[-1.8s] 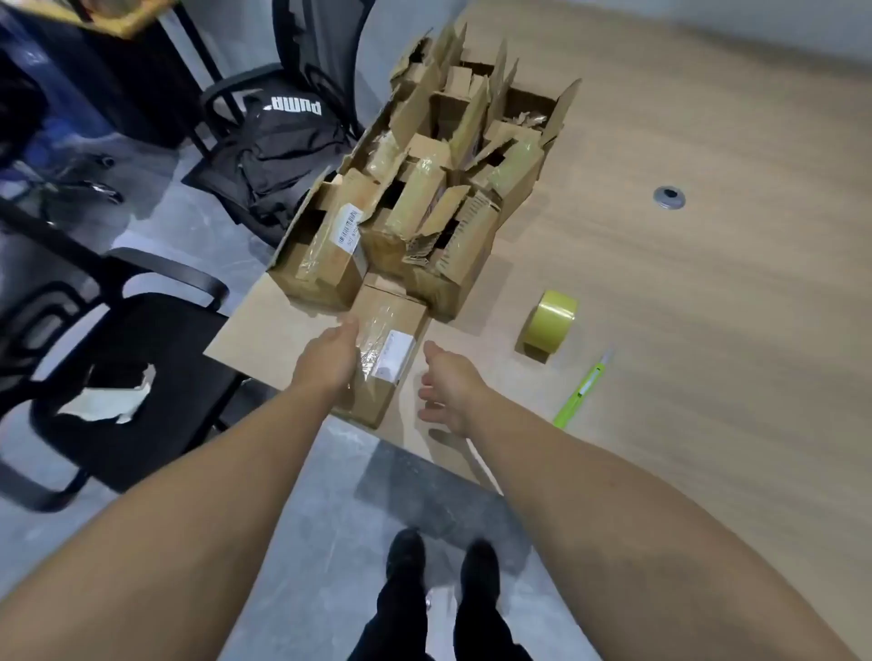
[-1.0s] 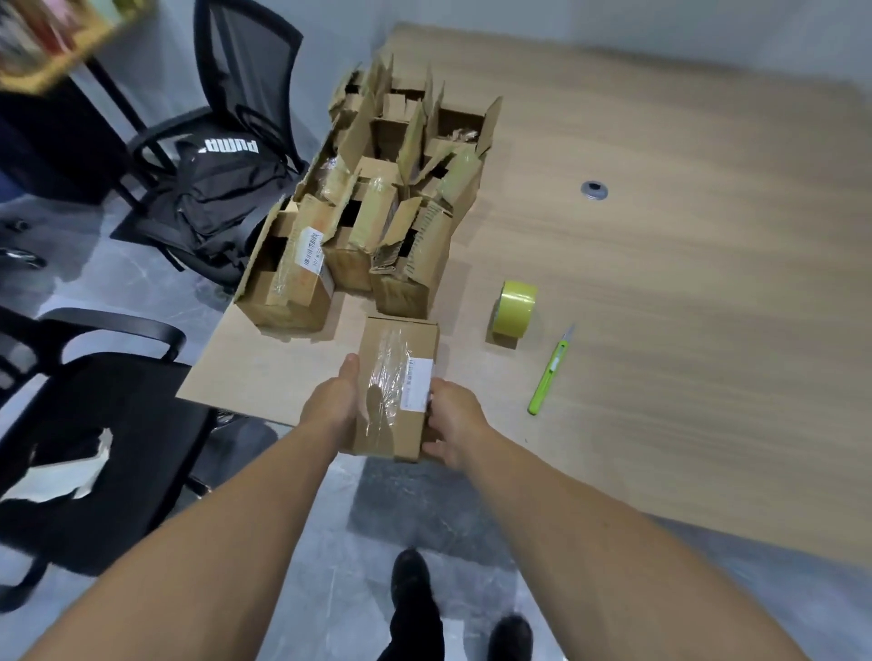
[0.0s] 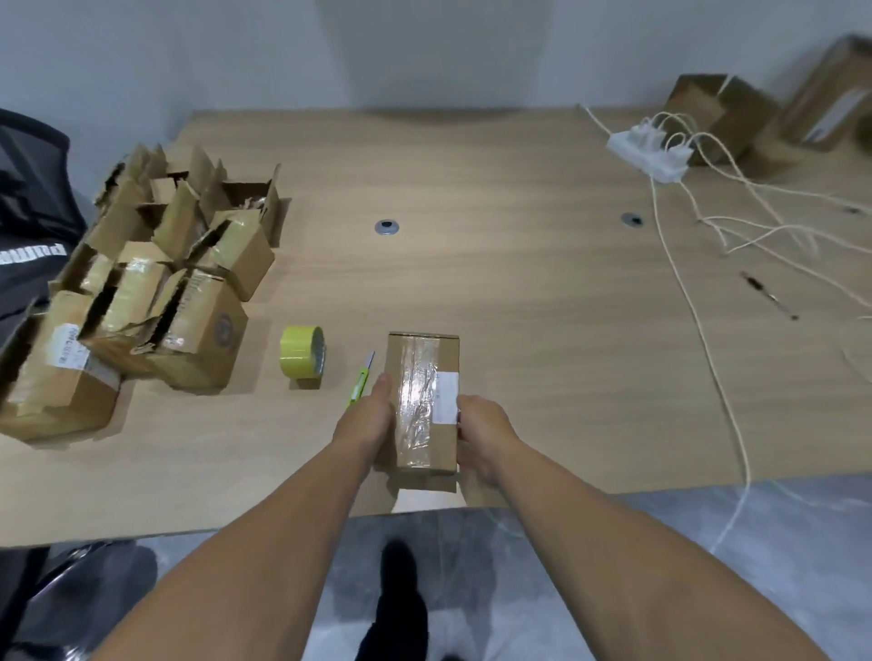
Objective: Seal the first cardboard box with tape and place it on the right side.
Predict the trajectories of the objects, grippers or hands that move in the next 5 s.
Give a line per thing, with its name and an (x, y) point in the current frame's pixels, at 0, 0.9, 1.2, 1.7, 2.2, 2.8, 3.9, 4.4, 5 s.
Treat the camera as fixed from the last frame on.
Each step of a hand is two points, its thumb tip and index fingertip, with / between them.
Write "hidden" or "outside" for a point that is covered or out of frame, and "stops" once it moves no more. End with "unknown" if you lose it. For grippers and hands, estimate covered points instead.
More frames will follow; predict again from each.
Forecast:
small closed cardboard box with white labels: (422, 409) (435, 333) (435, 330) (434, 314) (434, 314) (434, 314) (434, 314) (437, 344) (442, 283)
yellow tape roll: (302, 352) (302, 352) (302, 352) (302, 352) (305, 358) (298, 360) (360, 320) (397, 319) (408, 273)
left hand: (382, 371)/(393, 409) (403, 309)/(410, 339) (403, 301)/(411, 332) (289, 303)/(295, 317) (291, 310)/(301, 331) (295, 325)/(297, 331) (363, 278)/(363, 279) (400, 274)/(400, 276) (412, 229)/(412, 228)
right hand: (456, 408)/(440, 411) (463, 340)/(443, 335) (470, 320)/(469, 314) (350, 311)/(343, 318) (324, 329)/(325, 336) (320, 345)/(329, 337) (372, 282)/(373, 285) (443, 294)/(445, 285) (435, 246)/(441, 229)

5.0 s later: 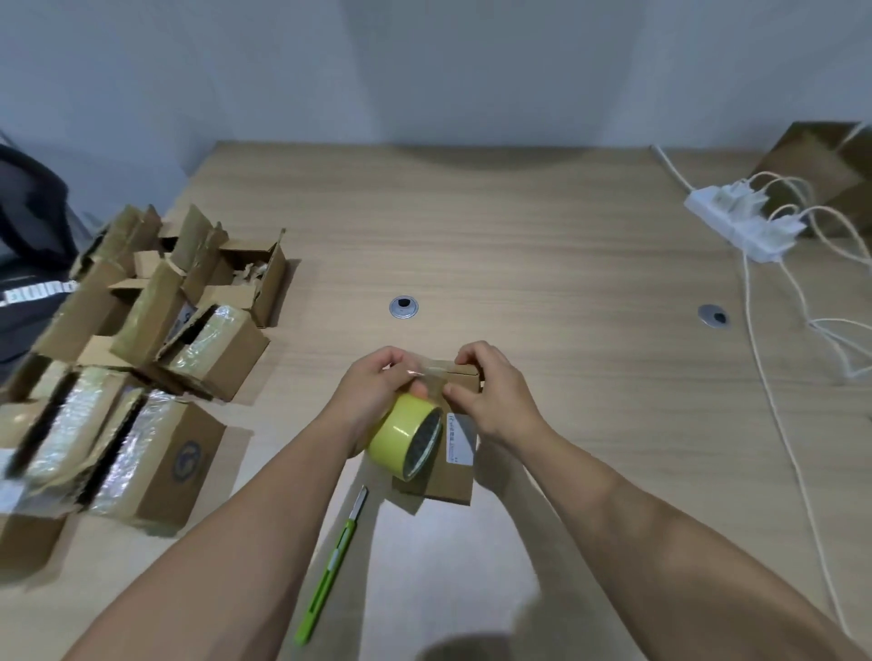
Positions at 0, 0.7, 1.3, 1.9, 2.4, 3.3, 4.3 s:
small closed cardboard box with white labels: (452, 443) (449, 445) (441, 452) (433, 456) (438, 452) (433, 408) (451, 382)
yellow tape roll: (406, 436) (396, 475) (394, 470) (391, 471) (396, 466) (405, 439) (411, 428)
left hand: (418, 370)/(417, 372) (419, 387)/(413, 394) (416, 380)/(409, 383) (401, 372)/(405, 377) (411, 397)/(410, 368) (405, 432)/(412, 448) (406, 401)/(396, 433)
right hand: (449, 388)/(457, 368) (451, 425)/(447, 377) (448, 417)/(430, 372) (434, 415)/(408, 361) (426, 409)/(428, 414) (424, 379)/(449, 403) (476, 347)/(487, 375)

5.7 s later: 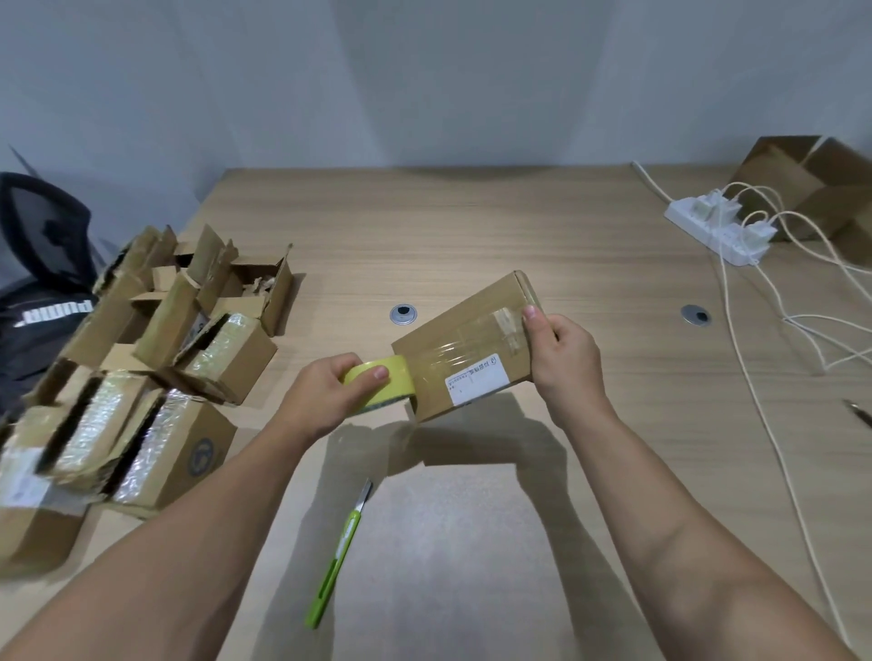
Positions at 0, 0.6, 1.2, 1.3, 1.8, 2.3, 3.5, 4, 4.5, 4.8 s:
small closed cardboard box with white labels: (466, 346) (463, 350) (456, 401) (449, 409) (461, 374) (471, 385) (500, 336) (494, 329) (510, 319) (512, 322)
yellow tape roll: (379, 384) (361, 385) (372, 399) (370, 402) (406, 365) (432, 386) (451, 374) (440, 400) (443, 381) (441, 383)
left hand: (383, 367)/(361, 393) (378, 362)/(349, 389) (399, 358)/(390, 379) (402, 358)/(392, 379) (396, 326)/(403, 341) (431, 341)/(438, 361) (442, 345)/(449, 371) (456, 350)/(436, 383) (438, 346)/(434, 381) (437, 342)/(429, 377)
right hand: (531, 300)/(533, 346) (543, 313)/(516, 328) (514, 396)/(521, 398) (496, 393)/(500, 385) (473, 392)/(461, 363) (477, 343)/(474, 345) (520, 294)/(513, 301) (520, 293)/(515, 300) (538, 286)/(533, 297) (543, 290)/(539, 300)

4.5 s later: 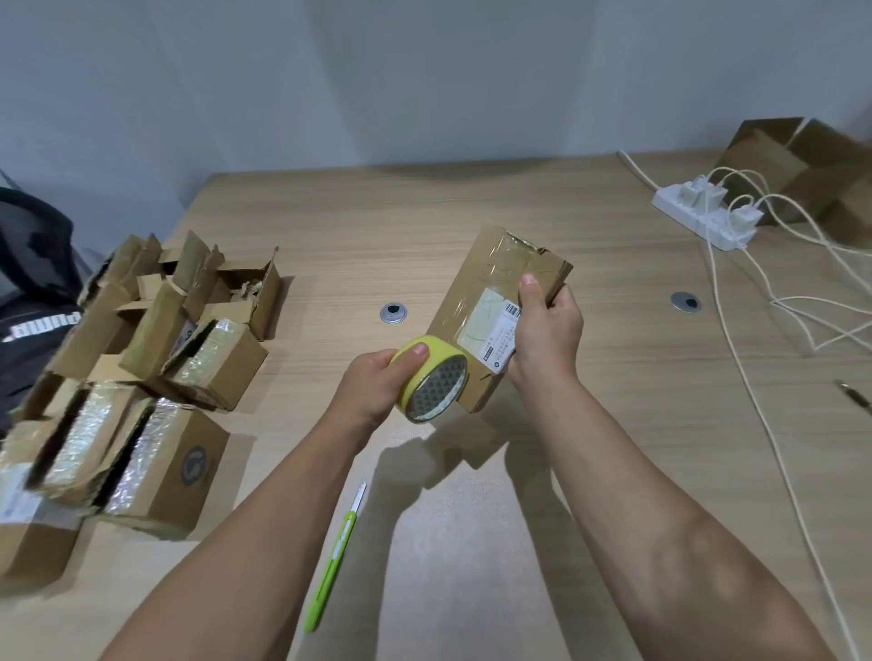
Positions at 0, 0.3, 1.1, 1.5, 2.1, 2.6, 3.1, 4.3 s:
small closed cardboard box with white labels: (495, 313) (497, 317) (497, 290) (490, 277) (500, 271) (494, 306) (506, 392) (508, 421)
yellow tape roll: (431, 379) (430, 380) (426, 390) (399, 399) (412, 405) (404, 412) (414, 436) (417, 422)
left hand: (424, 343)/(421, 379) (422, 340)/(415, 375) (425, 351)/(421, 391) (403, 356)/(391, 392) (425, 369)/(399, 414) (420, 376)/(409, 411) (441, 435)/(412, 453) (423, 446)/(426, 450)
right hand: (521, 279)/(517, 290) (527, 283)/(523, 293) (531, 252)/(526, 264) (515, 247)/(519, 261) (538, 231)/(535, 239) (536, 280)/(533, 278) (570, 355)/(541, 385) (537, 393)/(523, 411)

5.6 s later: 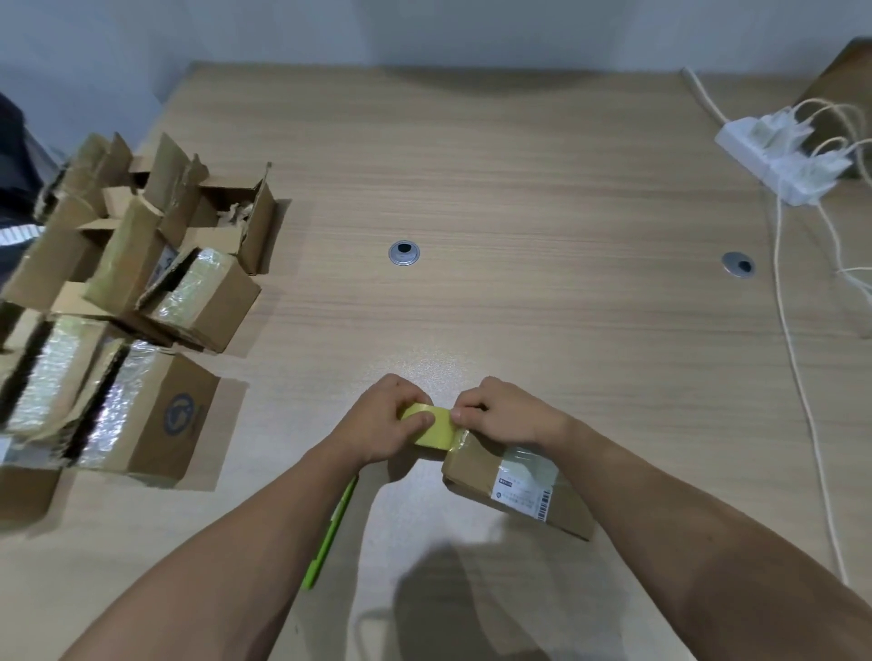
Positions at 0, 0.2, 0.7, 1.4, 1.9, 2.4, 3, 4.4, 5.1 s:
small closed cardboard box with white labels: (515, 481) (519, 479) (511, 483) (515, 485) (516, 481) (517, 480) (517, 480) (528, 485) (547, 446)
yellow tape roll: (431, 428) (438, 428) (439, 438) (439, 438) (439, 438) (439, 438) (439, 438) (415, 444) (350, 462)
green utility knife: (331, 529) (331, 529) (331, 523) (427, 432) (437, 425) (444, 421) (373, 397) (351, 493) (351, 493)
left hand: (429, 414)/(431, 409) (432, 409)/(435, 394) (349, 512)/(338, 490) (417, 425)/(425, 435) (421, 418)/(408, 430) (433, 420)/(414, 431) (373, 395)/(369, 396) (407, 406)/(414, 416) (367, 395)/(375, 404)
right hand: (446, 412)/(446, 431) (455, 412)/(448, 428) (450, 406)/(453, 423) (469, 410)/(458, 423) (471, 402)/(456, 417) (473, 402)/(447, 409) (474, 397)/(448, 412) (464, 427)/(473, 428) (377, 400)/(379, 405)

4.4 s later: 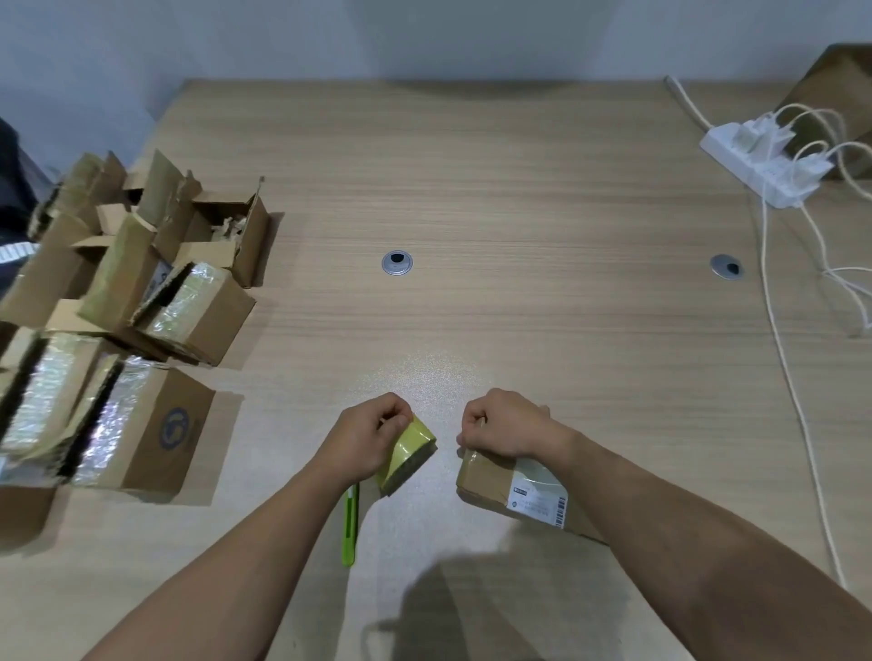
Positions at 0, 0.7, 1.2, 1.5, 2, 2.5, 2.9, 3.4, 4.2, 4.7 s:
small closed cardboard box with white labels: (525, 491) (542, 451) (542, 451) (542, 451) (542, 451) (542, 451) (542, 451) (542, 451) (508, 476) (503, 473)
yellow tape roll: (406, 454) (342, 473) (264, 466) (268, 450) (250, 494) (268, 492) stops
left hand: (402, 415)/(409, 424) (361, 405)/(369, 414) (302, 442)/(315, 433) (285, 458)/(302, 461) (241, 532)/(268, 541) (249, 526)/(268, 529) (243, 514)/(241, 532) (233, 443)/(239, 458) (446, 465)/(439, 449) (473, 480)/(464, 480)
right hand: (459, 434)/(468, 436) (371, 410)/(374, 415) (318, 403)/(315, 416) (315, 379)/(312, 390) (299, 401)/(298, 412) (305, 397)/(315, 394) (317, 392)/(323, 396) (345, 413)/(348, 427) (556, 439)/(547, 441) (556, 458)/(578, 455)

